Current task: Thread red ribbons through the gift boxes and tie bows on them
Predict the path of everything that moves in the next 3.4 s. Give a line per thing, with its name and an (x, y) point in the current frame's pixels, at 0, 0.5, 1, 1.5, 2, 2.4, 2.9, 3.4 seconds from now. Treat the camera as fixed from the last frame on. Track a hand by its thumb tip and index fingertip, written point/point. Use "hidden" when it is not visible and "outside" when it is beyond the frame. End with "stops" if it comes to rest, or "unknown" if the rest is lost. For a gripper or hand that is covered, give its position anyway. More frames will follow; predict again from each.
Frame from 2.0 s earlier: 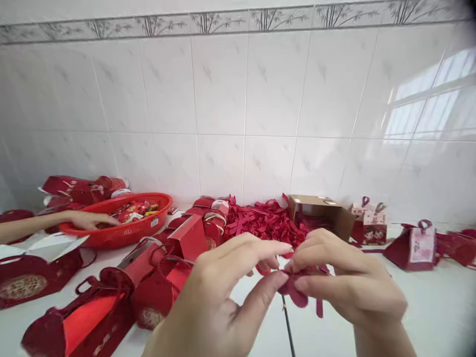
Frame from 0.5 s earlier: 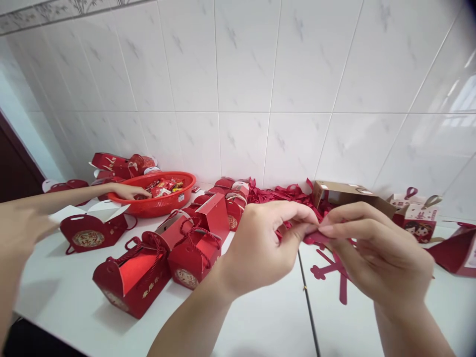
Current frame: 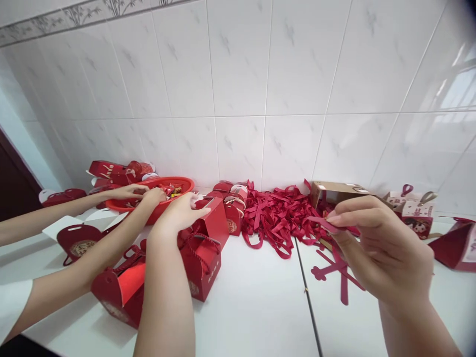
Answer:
dark red handle strap: (332, 227) (388, 218) (354, 257) (299, 223) (299, 224) (311, 217) (327, 225) (342, 221)
plain red wedge-shaped gift box: (213, 221) (241, 225) (309, 236) (306, 231) (311, 233) (312, 231) (304, 231) (314, 232)
right hand: (330, 231)/(332, 228) (392, 205)/(409, 193) (323, 214)/(323, 216) (305, 223)/(303, 223) (307, 224)/(306, 224) (317, 219)/(315, 219) (321, 224)/(321, 227) (330, 223)/(334, 223)

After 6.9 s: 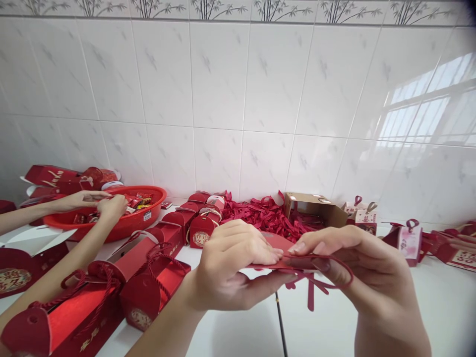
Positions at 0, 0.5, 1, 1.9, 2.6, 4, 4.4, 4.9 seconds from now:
dark red handle strap: (321, 265) (323, 282) (327, 300) (347, 312) (343, 313) (306, 241) (293, 225) (291, 231)
plain red wedge-shaped gift box: (280, 250) (275, 251) (268, 244) (284, 250) hidden (274, 255) (268, 256) (255, 276)
left hand: (298, 274)/(287, 271) (296, 275)/(280, 267) (290, 278)/(272, 280) (310, 307)/(290, 298) (309, 308)/(300, 287) (284, 246)/(283, 247) (274, 235)/(263, 246) (280, 242)/(286, 236)
right hand: (321, 263)/(318, 259) (321, 274)/(318, 274) (307, 291)/(316, 286) (299, 319)/(305, 297) (296, 338)/(301, 296) (279, 251)/(288, 247) (283, 236)/(273, 229) (278, 232)/(273, 237)

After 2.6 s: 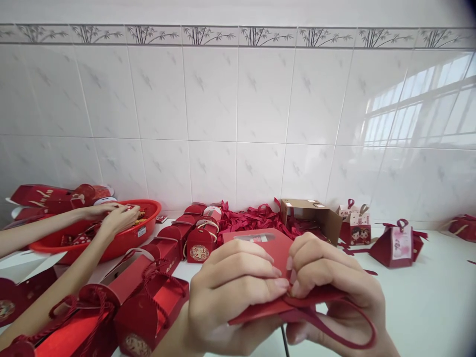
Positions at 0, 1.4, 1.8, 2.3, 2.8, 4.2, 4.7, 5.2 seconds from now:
dark red handle strap: (333, 317) (300, 250) (286, 234) (286, 240) (274, 218) hidden hidden hidden
plain red wedge-shaped gift box: (275, 266) (267, 265) (261, 267) (251, 288) (250, 279) (424, 272) stops
red gift box with rope handles and gold emblem: (151, 315) (151, 315) (151, 315) (151, 315) (151, 315) (151, 315) (145, 317) (218, 244)
left hand: (301, 315)/(293, 294) (279, 256)/(278, 256) (270, 246)/(260, 257) (276, 252)/(282, 245) (265, 236)/(265, 227) unknown
right hand: (293, 346)/(296, 304) (275, 261)/(283, 257) (278, 246)/(268, 240) (274, 242)/(269, 247) (270, 224)/(269, 220) (315, 235)/(314, 220) outside/(186, 271) (232, 262)/(252, 221)

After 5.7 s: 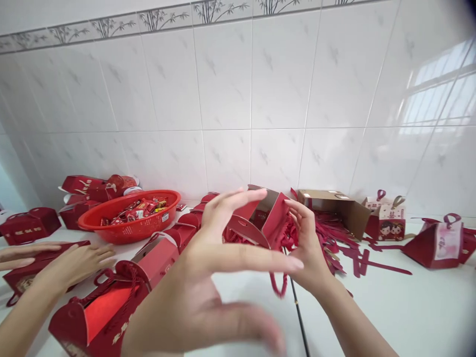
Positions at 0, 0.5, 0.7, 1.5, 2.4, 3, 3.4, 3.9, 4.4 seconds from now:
red gift box with rope handles and gold emblem: (260, 226) (272, 236) (278, 234) (273, 251) (263, 264) (266, 272) (238, 280) (248, 287) (259, 283)
left hand: (287, 311)/(288, 254) (253, 224)/(239, 180) (245, 224)/(243, 187) (274, 305)/(262, 194) (259, 242)/(255, 235) (256, 249)/(250, 251) (239, 260)/(240, 258) (248, 271)/(242, 267) (264, 265)/(255, 264)
right hand: (263, 249)/(286, 203) (285, 250)/(298, 199) (293, 261)/(303, 201) (293, 291)/(288, 224) (277, 271)/(267, 235) (280, 278)/(267, 238) (312, 239)/(305, 227) (274, 263)/(278, 262) (294, 225)/(293, 229)

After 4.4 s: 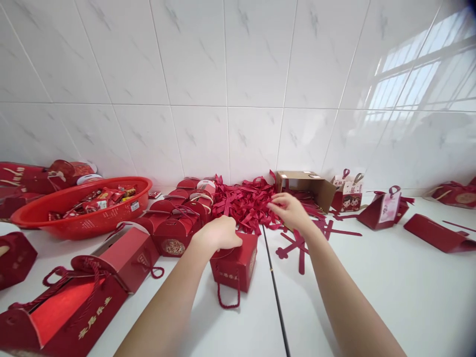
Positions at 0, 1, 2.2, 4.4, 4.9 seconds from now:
red gift box with rope handles and gold emblem: (235, 261) (245, 258) stops
long red satin ribbon: (268, 210) (253, 209) (245, 211) (296, 191) (310, 216)
left hand: (239, 244)/(231, 244) (230, 189)/(243, 209) (217, 187)/(226, 226) (138, 161)/(134, 179) (174, 174)/(167, 192)
right hand: (268, 205)/(268, 208) (277, 225)/(279, 233) (265, 214)/(265, 228) unknown

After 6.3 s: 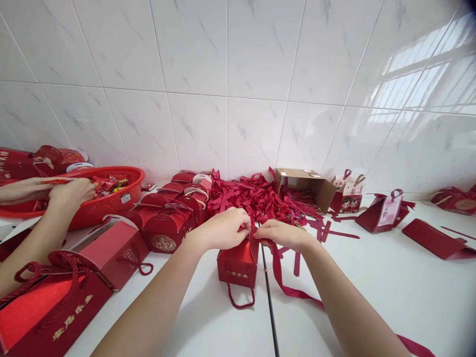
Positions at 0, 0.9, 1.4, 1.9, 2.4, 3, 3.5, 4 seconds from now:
red gift box with rope handles and gold emblem: (239, 260) (242, 254) (244, 257) (245, 262) (244, 264) (244, 264) (244, 264) (243, 326)
long red satin ribbon: (286, 286) (271, 250) (263, 257) (265, 261) (264, 263) (259, 249) (262, 255) (247, 298)
left hand: (246, 231)/(246, 238) (228, 232)/(228, 232) (231, 233)/(228, 231) (241, 232)/(232, 235) (239, 227)/(231, 235) (182, 168)/(182, 169) (233, 227)/(235, 228) (225, 264)/(212, 288)
right hand: (255, 238)/(271, 241) (286, 211)/(289, 218) (250, 231)/(253, 234) (249, 235)/(251, 238) (252, 241)/(255, 242) (260, 212)/(260, 215) (261, 247)/(276, 254) (273, 318)/(286, 315)

